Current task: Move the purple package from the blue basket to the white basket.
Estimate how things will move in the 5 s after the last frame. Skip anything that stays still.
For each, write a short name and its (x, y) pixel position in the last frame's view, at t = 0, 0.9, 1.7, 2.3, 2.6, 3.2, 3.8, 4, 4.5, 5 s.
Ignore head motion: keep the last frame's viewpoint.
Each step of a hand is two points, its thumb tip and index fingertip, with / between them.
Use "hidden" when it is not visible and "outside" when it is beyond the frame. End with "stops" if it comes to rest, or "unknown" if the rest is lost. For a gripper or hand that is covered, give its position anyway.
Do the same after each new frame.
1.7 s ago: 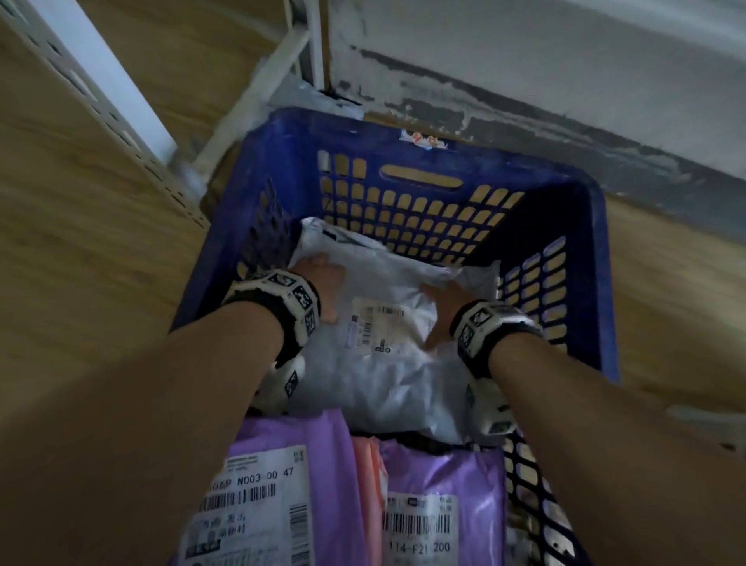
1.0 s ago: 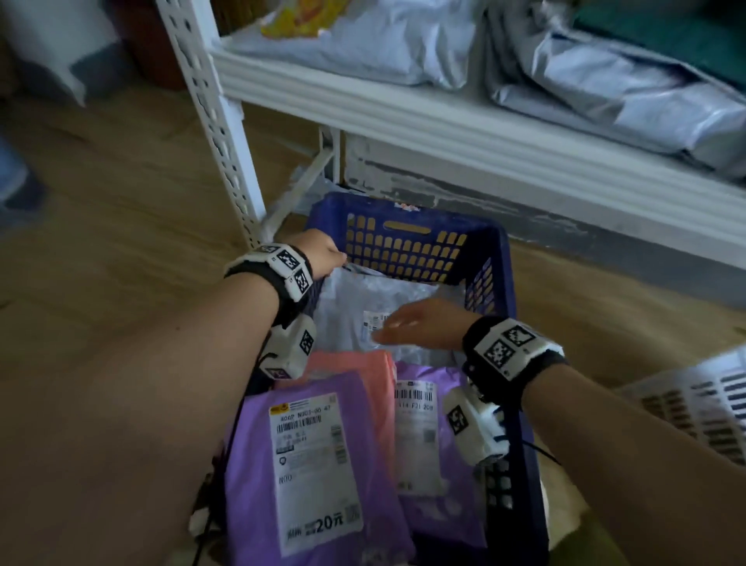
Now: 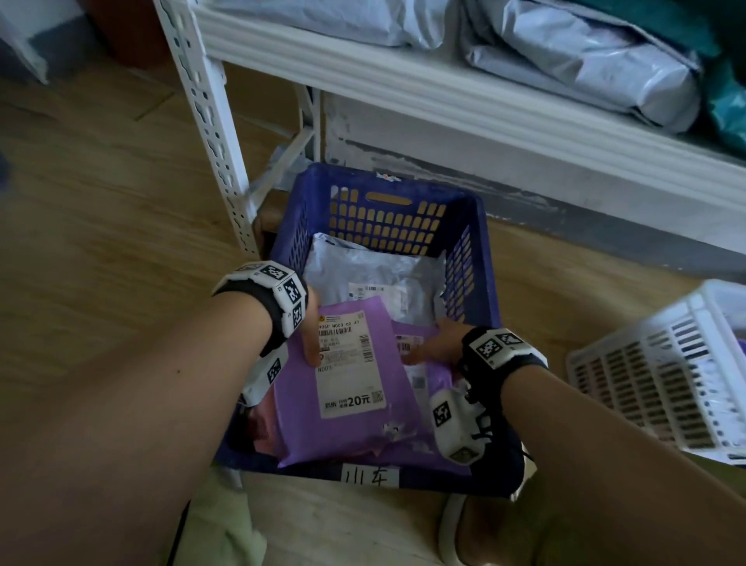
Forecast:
purple mailer with yellow-marked label: (344, 379) (366, 296) (372, 280) (379, 284) (391, 291) (402, 278) (397, 275) (410, 283) stops
pink mailer: (266, 420) (290, 352) (343, 279) (336, 270) (346, 269) (344, 277) (343, 272) (346, 274) (339, 284) (339, 284)
purple mailer with white label: (422, 391) (427, 280) (415, 271) (424, 264) hidden hidden hidden hidden hidden hidden
left hand: (325, 366)/(309, 337) (343, 264)/(329, 249) (350, 251)/(335, 227) (324, 258)/(313, 256) (328, 253)/(320, 229) (344, 297)/(348, 261) (339, 304)/(351, 254) (337, 297)/(345, 258) (355, 263)/(351, 246) (361, 290)/(358, 278)
right hand: (401, 362)/(437, 328) (386, 279)/(398, 270) (411, 268)/(415, 260) (363, 283)/(372, 250) (386, 287)/(398, 255) (381, 303)/(392, 310) (374, 271)/(374, 263) (379, 303)/(372, 285) (410, 265)/(400, 260) (426, 322)/(417, 317)

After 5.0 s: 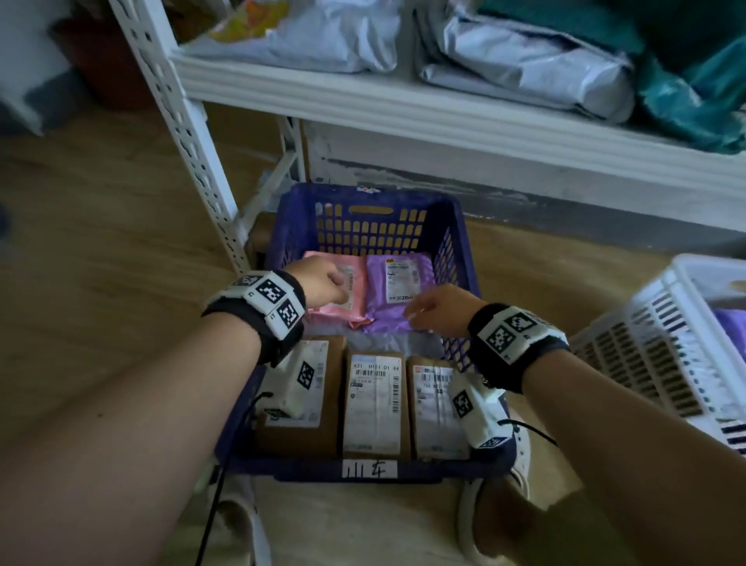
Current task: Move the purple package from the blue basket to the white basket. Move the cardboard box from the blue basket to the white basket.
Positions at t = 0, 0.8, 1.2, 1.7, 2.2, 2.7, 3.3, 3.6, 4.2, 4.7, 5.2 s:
large flat cardboard box: (301, 394) (301, 394) (301, 394) (309, 408) (301, 346) (394, 277) (405, 278) (411, 285) (535, 336) outside outside
left hand: (347, 296)/(344, 285) (311, 317)/(309, 317) (319, 326)/(313, 322) (304, 329)/(296, 331) (288, 237)/(286, 252) (379, 243)/(384, 267) (388, 228)/(403, 246) (394, 228)/(405, 247) (521, 225)/(522, 261) outside outside
right hand: (410, 319)/(403, 317) (333, 339)/(334, 336) (330, 352)/(343, 345) (315, 384)/(318, 332) (320, 316)/(320, 257) (455, 209)/(442, 228) (467, 217)/(453, 226) (474, 223)/(456, 227) (645, 232)/(598, 262) outside outside

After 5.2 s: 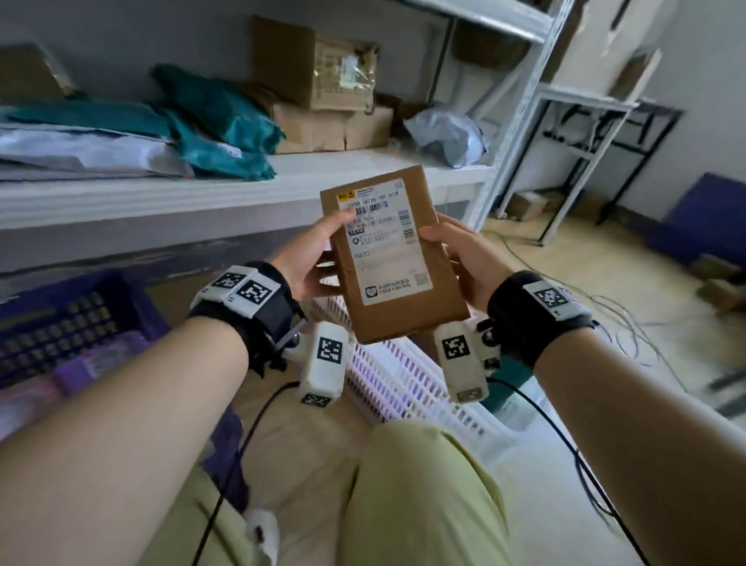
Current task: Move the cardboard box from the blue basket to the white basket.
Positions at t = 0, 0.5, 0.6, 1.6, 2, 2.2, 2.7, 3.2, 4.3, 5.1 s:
large flat cardboard box: (393, 253) (480, 289) (481, 307) (467, 399) (466, 402) (466, 402) hidden hidden hidden hidden
small cardboard box labeled 631: (88, 495) (88, 495) (88, 495) (88, 495) (88, 495) (88, 495) (88, 495) (88, 495) (88, 495) (35, 406)
left hand: (360, 215)/(364, 238) (442, 273)/(446, 274) (450, 295)/(451, 300) unknown
right hand: (417, 233)/(412, 217) (489, 284)/(487, 264) (486, 300)/(482, 281) (473, 382)/(467, 383) unknown

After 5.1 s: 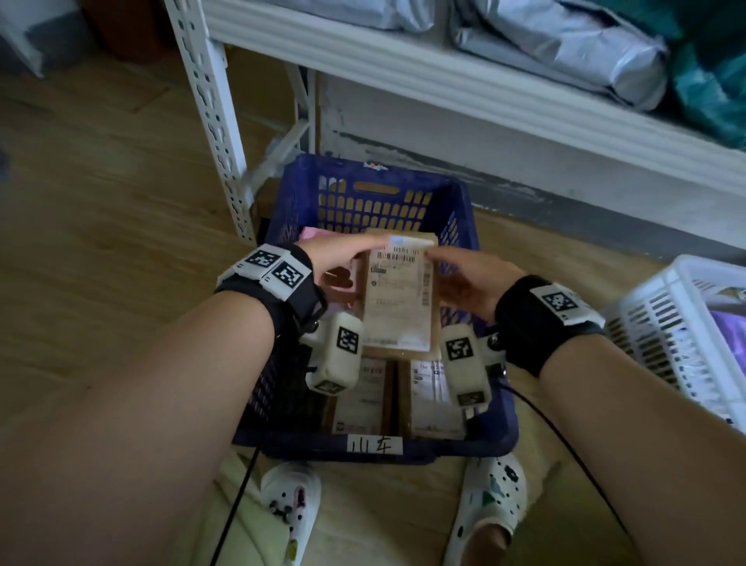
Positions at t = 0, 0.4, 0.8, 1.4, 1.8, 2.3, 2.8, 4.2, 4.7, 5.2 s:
small cardboard box labeled 631: (400, 294) (452, 260) (473, 269) (448, 272) (416, 203) (389, 199) (367, 244) (298, 382) stops
small cardboard box labeled 766: (434, 400) (434, 400) (434, 400) (434, 400) (434, 400) (434, 400) (434, 400) (434, 400) (434, 400) (429, 383)
left hand: (401, 240)/(386, 268) (431, 185)/(441, 229) (463, 190)/(474, 239) (440, 188)/(450, 226) (387, 128)/(401, 173) (369, 180)/(378, 188) (349, 213)/(353, 228) unknown
right hand: (419, 251)/(417, 262) (490, 204)/(481, 219) (516, 203)/(510, 233) (491, 208)/(481, 231) (443, 226)/(433, 214) (400, 207)/(397, 224) (382, 247)/(381, 257) (399, 295)/(386, 293) (413, 324)/(411, 329) (405, 322)/(404, 324)

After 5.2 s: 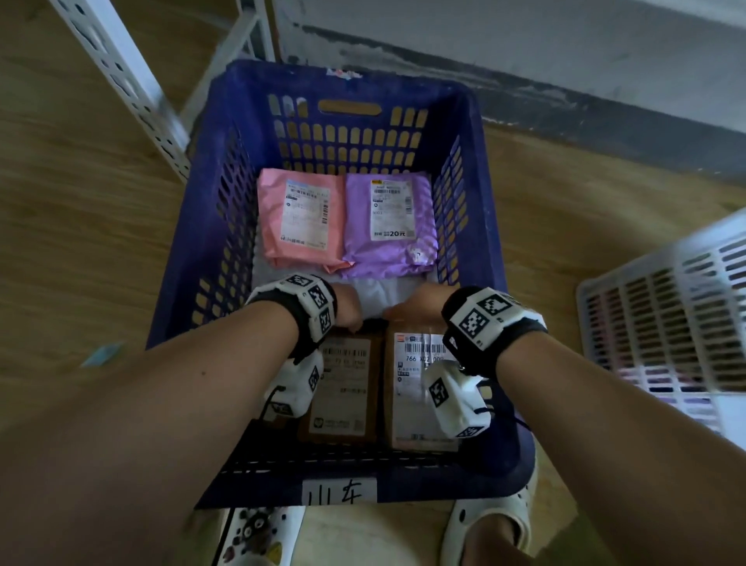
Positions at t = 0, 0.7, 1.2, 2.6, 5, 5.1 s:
small cardboard box labeled 766: (422, 385) (434, 322) (397, 338) (308, 341) (250, 364) (250, 364)
left hand: (352, 326)/(350, 322) (401, 246)/(424, 218) (361, 194)/(376, 212) (276, 205)/(288, 223) (368, 335)/(363, 320) (396, 352)/(389, 322)
right hand: (392, 302)/(392, 299) (448, 247)/(439, 166) (487, 132)/(477, 138) (349, 220)/(354, 183) (391, 307)/(395, 310) (394, 303)/(403, 307)

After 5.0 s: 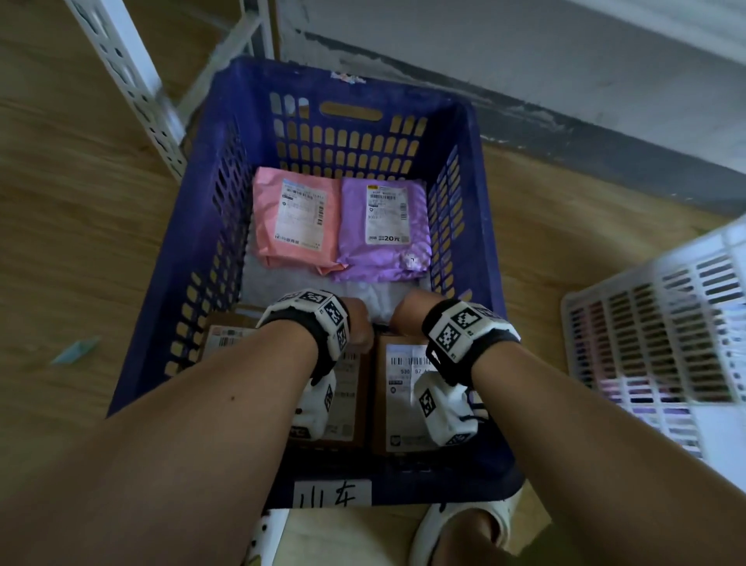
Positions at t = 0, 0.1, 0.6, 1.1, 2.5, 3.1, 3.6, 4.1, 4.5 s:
small cardboard box labeled 530: (410, 394) (410, 394) (424, 404) (505, 328) (561, 318) hidden hidden hidden outside
left hand: (360, 338)/(355, 324) (388, 355)/(381, 326) (411, 369)/(410, 309) (472, 205)/(464, 232) (535, 72)/(509, 185) unknown
right hand: (384, 310)/(387, 313) (388, 306)/(397, 311) (424, 308)/(415, 310) (540, 177)/(517, 190) (564, 174)/(538, 135) unknown

